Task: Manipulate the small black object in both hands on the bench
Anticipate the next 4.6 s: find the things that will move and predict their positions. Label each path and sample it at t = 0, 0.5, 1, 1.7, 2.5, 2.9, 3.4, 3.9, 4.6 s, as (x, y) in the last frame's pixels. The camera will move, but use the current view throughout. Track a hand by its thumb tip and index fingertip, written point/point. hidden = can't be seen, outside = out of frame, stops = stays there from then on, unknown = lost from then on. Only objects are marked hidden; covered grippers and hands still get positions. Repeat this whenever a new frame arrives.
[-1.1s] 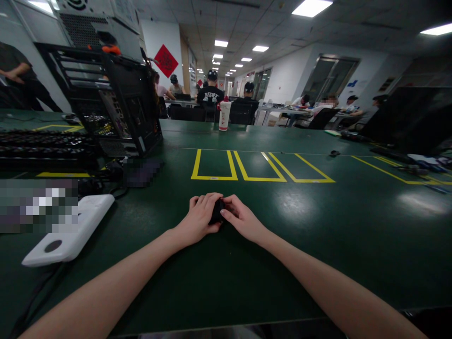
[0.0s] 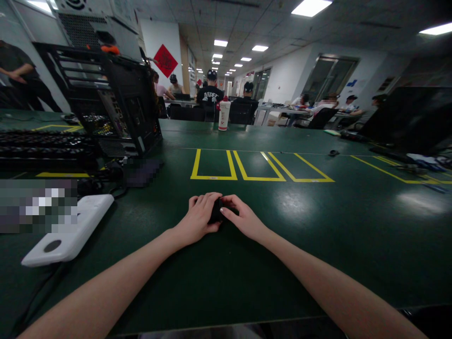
left hand: (218, 222)/(223, 198) (218, 222)/(223, 198) (218, 222)/(223, 198) (218, 222)/(223, 198) (218, 222)/(223, 198) (218, 222)/(223, 198) (218, 222)/(223, 197) (218, 222)/(223, 197) (175, 168)/(170, 158)

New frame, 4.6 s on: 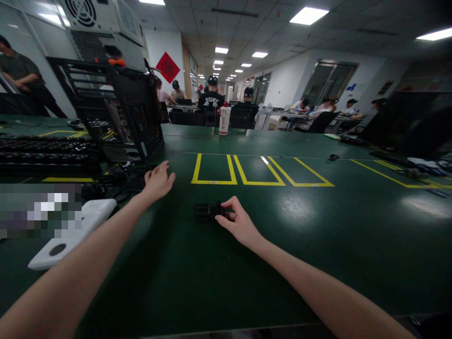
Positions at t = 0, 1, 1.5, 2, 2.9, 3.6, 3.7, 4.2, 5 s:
left hand: (176, 173)/(171, 163) (223, 224)/(226, 201) stops

